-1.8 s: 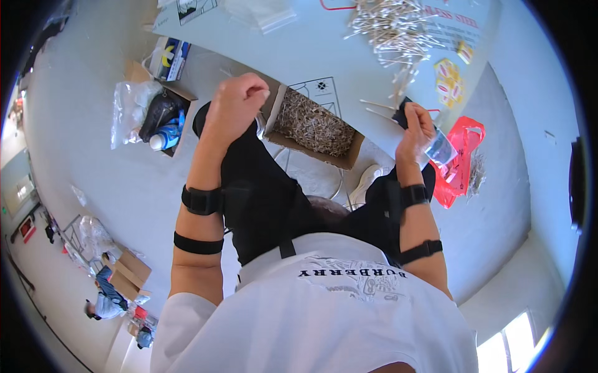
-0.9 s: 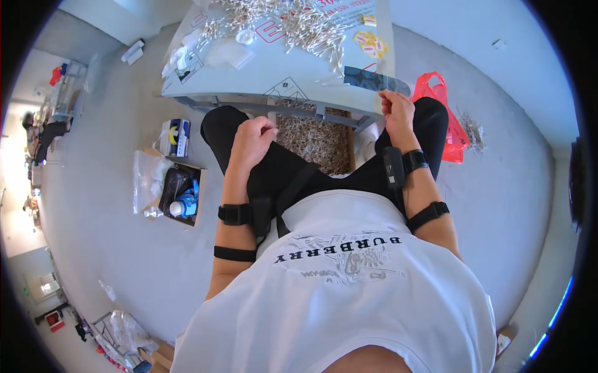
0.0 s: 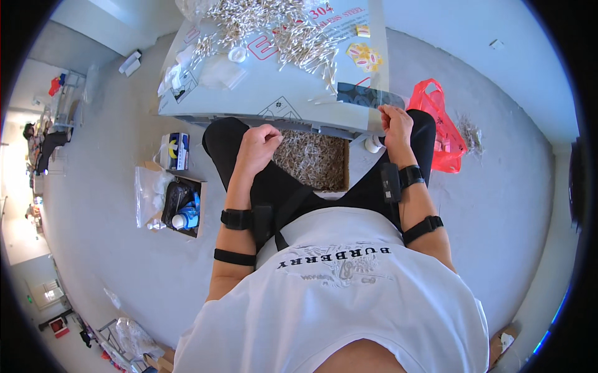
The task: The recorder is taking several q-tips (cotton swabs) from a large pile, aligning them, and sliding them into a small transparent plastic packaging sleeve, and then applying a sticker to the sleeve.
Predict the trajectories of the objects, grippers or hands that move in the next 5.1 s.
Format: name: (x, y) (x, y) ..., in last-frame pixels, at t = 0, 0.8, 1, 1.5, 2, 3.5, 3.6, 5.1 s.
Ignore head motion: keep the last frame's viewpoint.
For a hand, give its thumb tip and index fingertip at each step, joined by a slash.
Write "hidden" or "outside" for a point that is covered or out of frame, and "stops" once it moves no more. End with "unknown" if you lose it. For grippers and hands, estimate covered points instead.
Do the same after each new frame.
aligned bunch of cotton swabs: (324, 99) (334, 106) (338, 107) (330, 110) (330, 110) (332, 106) (332, 106) (340, 106)
left hand: (278, 138)/(278, 137) (326, 114)/(325, 105) (327, 113)/(328, 107) (324, 96)/(321, 91) (310, 83)/(308, 82) (323, 110)/(324, 102) (323, 110)/(325, 101) (339, 90)/(324, 85)
right hand: (383, 104)/(381, 105) (342, 117)/(345, 106) (345, 109)/(351, 102) (335, 103)/(340, 102) (349, 101)/(347, 99) (341, 99)/(344, 97) (343, 100)/(346, 99) (346, 101)/(349, 96)

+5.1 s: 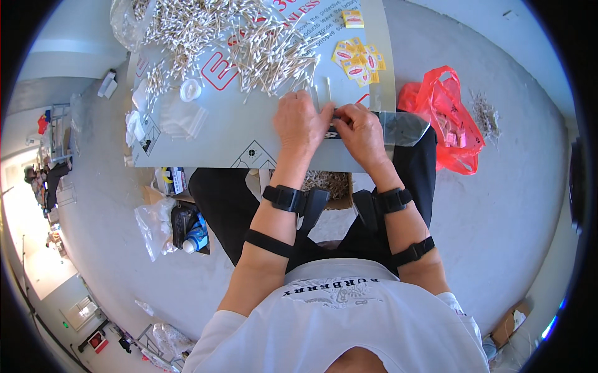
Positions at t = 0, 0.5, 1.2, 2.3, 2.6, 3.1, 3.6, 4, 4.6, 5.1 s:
aligned bunch of cotton swabs: (330, 132) (322, 133) (318, 131) (320, 130) (317, 129) (324, 124) (328, 127) (320, 127) (328, 121) (327, 121)
left hand: (327, 108)/(307, 104) (314, 112)/(308, 109) (290, 115)/(287, 115) (305, 98)/(300, 93) (292, 97)/(287, 96) (308, 112)/(307, 109) (327, 76)/(313, 76) (311, 97)/(306, 96) (336, 137)/(321, 101) (295, 100)/(292, 80)
right hand: (337, 124)/(341, 117) (333, 136)/(334, 132) (335, 137)/(339, 133) (333, 137)/(339, 120) (334, 136)/(338, 121) (342, 113)/(348, 107) (329, 143)/(329, 122) (339, 129)/(343, 117) (359, 94)/(349, 80) (364, 92)/(352, 78)

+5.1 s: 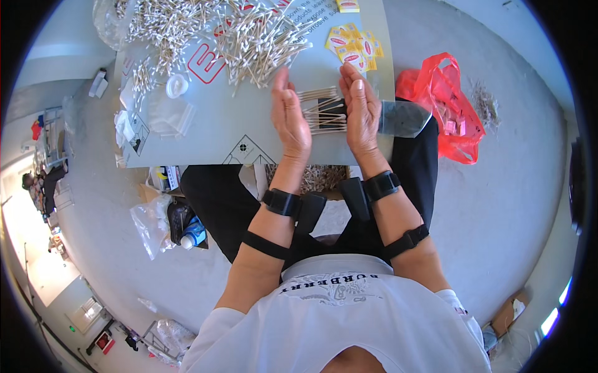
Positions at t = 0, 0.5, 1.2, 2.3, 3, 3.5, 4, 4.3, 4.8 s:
aligned bunch of cotton swabs: (322, 112) (328, 110) (328, 107) (342, 113) (343, 112) (351, 109) (365, 111) (366, 117) (362, 119)
transparent plastic sleeve: (406, 119) (406, 119) (406, 119) (406, 119) (406, 119) (406, 113) (394, 107) (398, 110) (404, 111)
left hand: (287, 90)/(284, 70) (329, 126)/(317, 92) (339, 134)/(315, 92) (310, 88)/(311, 70) (349, 137)/(336, 94) (357, 131)/(342, 92) (375, 132)/(355, 93) (371, 145)/(357, 106) (366, 151)/(357, 111)
right hand: (362, 80)/(348, 66) (344, 121)/(345, 110) (345, 120)/(347, 117) (373, 98)/(364, 78) (373, 108)/(372, 96) (376, 123)/(384, 124) (381, 118)/(385, 120) stops

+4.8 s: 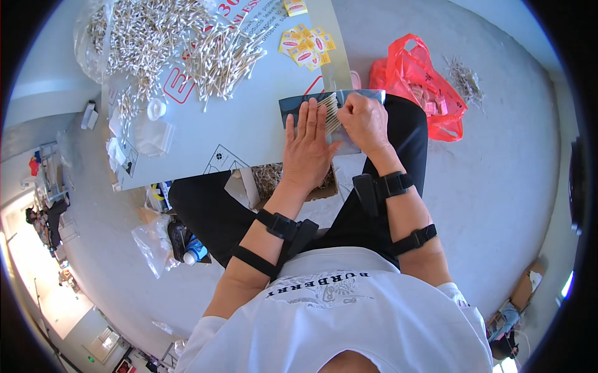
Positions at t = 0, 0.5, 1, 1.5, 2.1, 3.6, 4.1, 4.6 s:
aligned bunch of cotton swabs: (327, 113) (327, 113) (329, 110) (331, 106) (335, 106) (337, 106) stops
left hand: (337, 143)/(321, 106) (334, 144)/(325, 106) (340, 131)/(322, 95) (337, 124)/(334, 84) (351, 136)/(332, 85) (355, 135)/(333, 89) (312, 92)/(298, 72) (339, 126)/(316, 89)
right hand: (343, 107)/(348, 112) (343, 107)/(348, 111) (343, 109)/(347, 114) (344, 108)/(348, 111) (364, 104)/(368, 110) (352, 112)/(354, 112) (349, 97)/(352, 98) (360, 101)/(354, 105)

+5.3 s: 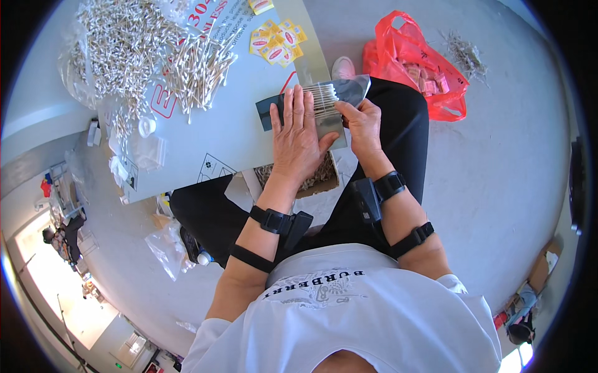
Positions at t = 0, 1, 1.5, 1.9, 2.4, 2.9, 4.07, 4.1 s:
left hand: (337, 134)/(309, 92) (320, 139)/(298, 102) (327, 141)/(304, 102) (286, 102)/(268, 77) (297, 93)/(283, 69) unknown
right hand: (336, 101)/(337, 102) (330, 92)/(332, 89) (330, 93)/(332, 91) (346, 83)/(340, 92) (337, 81)/(336, 90) (339, 99)/(340, 107) (332, 95)/(333, 93) (332, 92)/(333, 90)

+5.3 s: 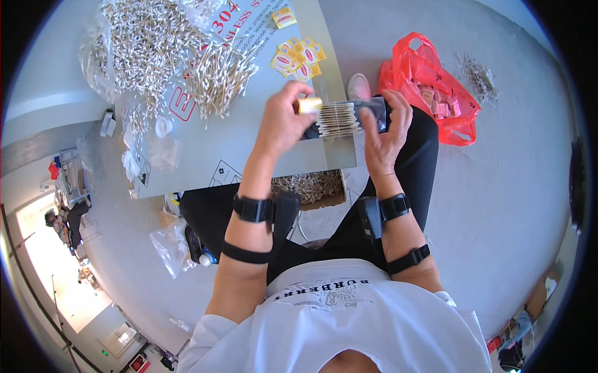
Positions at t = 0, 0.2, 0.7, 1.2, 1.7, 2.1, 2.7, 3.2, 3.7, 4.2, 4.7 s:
yellow label sticker: (309, 105) (336, 134) (318, 122) (332, 119) (336, 119) (334, 118) (336, 117) stops
few loose cotton swabs: hidden hidden hidden hidden hidden hidden hidden hidden (269, 101) (269, 108) (267, 114)
left hand: (315, 114)/(309, 96) (337, 141)/(332, 116) (309, 117)/(305, 121) (322, 112)/(316, 114) (323, 109)/(311, 101) (339, 140)/(309, 103) (345, 141)/(312, 103) (260, 122)/(244, 106) (256, 123)/(251, 116) (260, 127)/(255, 120) (252, 135)/(251, 133)
right hand: (366, 107)/(378, 101) (333, 139)/(341, 129) (364, 112)/(369, 115) (353, 113)/(359, 120) (354, 112)/(358, 118) (346, 104)/(349, 106) (351, 104)/(352, 105) (378, 104)/(386, 99) (290, 135)/(287, 121) (287, 104)/(285, 96) (281, 103)/(280, 99)

